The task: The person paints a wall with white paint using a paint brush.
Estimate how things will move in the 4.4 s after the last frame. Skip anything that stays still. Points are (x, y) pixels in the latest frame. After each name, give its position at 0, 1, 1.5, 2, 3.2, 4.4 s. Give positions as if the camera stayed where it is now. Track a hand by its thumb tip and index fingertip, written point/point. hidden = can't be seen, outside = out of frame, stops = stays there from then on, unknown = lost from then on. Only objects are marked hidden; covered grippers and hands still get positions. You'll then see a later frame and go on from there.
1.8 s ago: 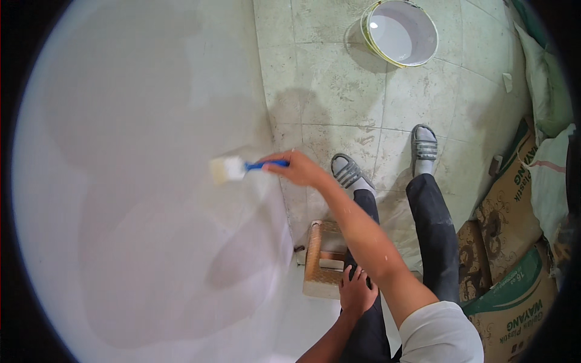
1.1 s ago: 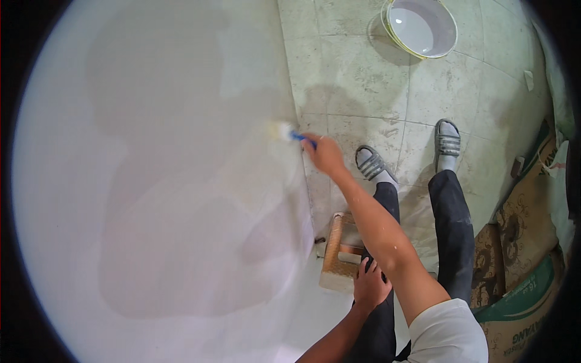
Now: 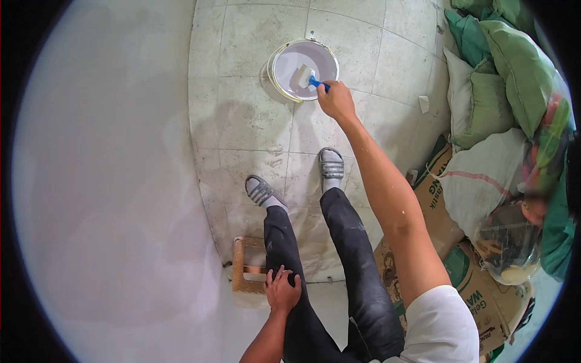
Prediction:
paint brush with blue handle: (311, 81) (317, 99) (153, 211) (146, 226) (193, 148) (199, 134)
left hand: (297, 278)/(291, 273) (296, 279)/(290, 274) (288, 278)/(280, 268) (288, 280)/(283, 270) (297, 285)/(290, 273) (291, 289)/(284, 280)
right hand: (320, 85)/(321, 89) (328, 119)/(330, 115) (168, 225)/(167, 214) (165, 238)/(162, 226) (199, 153)/(200, 148) (205, 142)/(205, 136)

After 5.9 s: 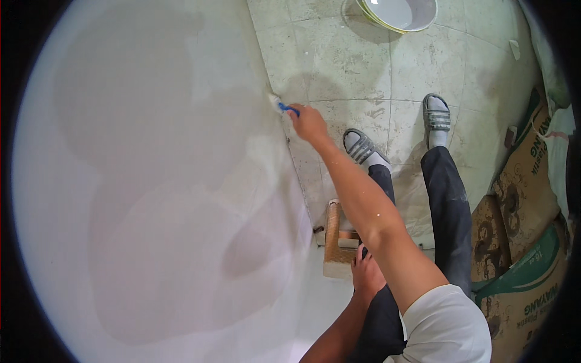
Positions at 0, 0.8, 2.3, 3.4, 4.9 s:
paint brush with blue handle: (281, 106) (226, 183) (285, 92) (243, 125) (274, 143)
left hand: (387, 259)/(382, 248) (386, 264)/(380, 253) (394, 259)/(390, 252) (390, 255)/(386, 248) (399, 259)/(389, 241)
right hand: (284, 115)/(285, 112) (245, 185)/(244, 178) (287, 97)/(290, 96) (261, 123)/(262, 116) (283, 150)/(285, 148)

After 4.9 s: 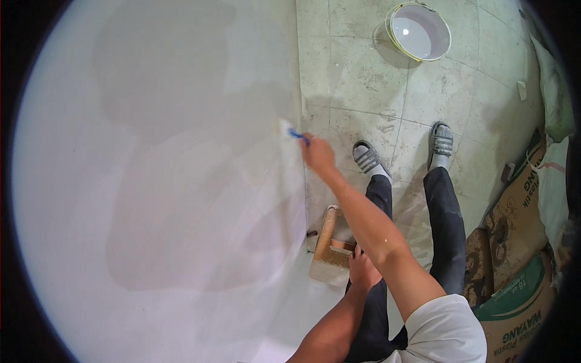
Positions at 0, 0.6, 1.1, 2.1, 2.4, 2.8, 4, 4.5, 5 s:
paint brush with blue handle: (292, 132) (245, 167) (269, 150) (268, 102) (327, 120) (426, 41) (435, 58) (287, 149) (261, 172)
left hand: (386, 263)/(379, 245) (378, 263)/(371, 247) (381, 260)/(375, 244) (382, 255)/(380, 248) (382, 254)/(379, 248) (386, 250)/(383, 247) (384, 251)/(380, 246) (385, 260)/(378, 245) (383, 261)/(380, 245)
right hand: (299, 139)/(301, 140) (263, 168)/(266, 167) (285, 151)/(285, 146) (282, 111)/(286, 104) (353, 135)/(353, 124) (435, 46)/(439, 50) (447, 80)/(443, 79) (299, 161)/(298, 153) (278, 185)/(276, 177)

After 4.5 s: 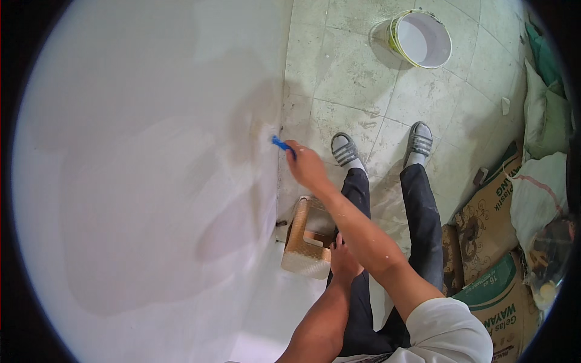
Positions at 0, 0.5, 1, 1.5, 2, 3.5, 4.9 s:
paint brush with blue handle: (274, 140) (246, 162) (234, 186) (273, 134) (220, 180) (233, 164) (274, 117)
right hand: (286, 153)/(285, 144) (263, 177)/(261, 168) (258, 203)/(254, 187) (284, 148)/(283, 140) (241, 194)/(234, 180) (252, 172)/(250, 161) (277, 129)/(278, 126)

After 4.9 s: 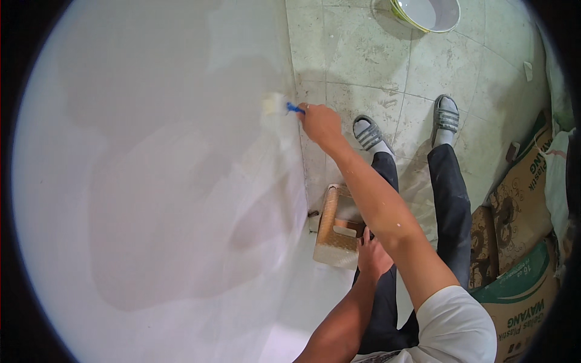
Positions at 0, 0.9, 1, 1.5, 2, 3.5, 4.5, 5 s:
paint brush with blue handle: (288, 106) (244, 169) (261, 181) (303, 161) (447, 13) (450, 44) (266, 140) (284, 133)
left hand: (396, 250)/(389, 232) (388, 244)/(385, 231) (387, 245)/(383, 233) (390, 242)/(387, 236) (396, 236)/(392, 232) (393, 239)/(388, 236) (387, 247)/(382, 230) (387, 247)/(384, 232)
right hand: (293, 117)/(293, 114) (266, 183)/(262, 169) (286, 185)/(281, 170) (325, 168)/(321, 159) (458, 24)/(457, 20) (457, 65)/(458, 50) (287, 150)/(283, 142) (302, 139)/(301, 134)

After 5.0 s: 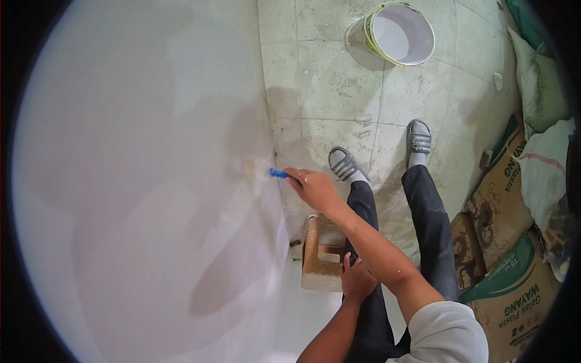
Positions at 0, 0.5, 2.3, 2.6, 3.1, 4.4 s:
paint brush with blue handle: (271, 172) (277, 150) (292, 131) (278, 158) (300, 119) (286, 151)
left hand: (378, 269)/(373, 256) (378, 273)/(370, 257) (376, 270)/(372, 257) (377, 272)/(370, 258) (386, 267)/(383, 262) (389, 269)/(381, 257)
right hand: (290, 178)/(288, 172) (295, 158)/(295, 151) (295, 146)/(299, 146) (289, 165)/(294, 166) (304, 126)/(309, 127) (288, 163)/(293, 164)

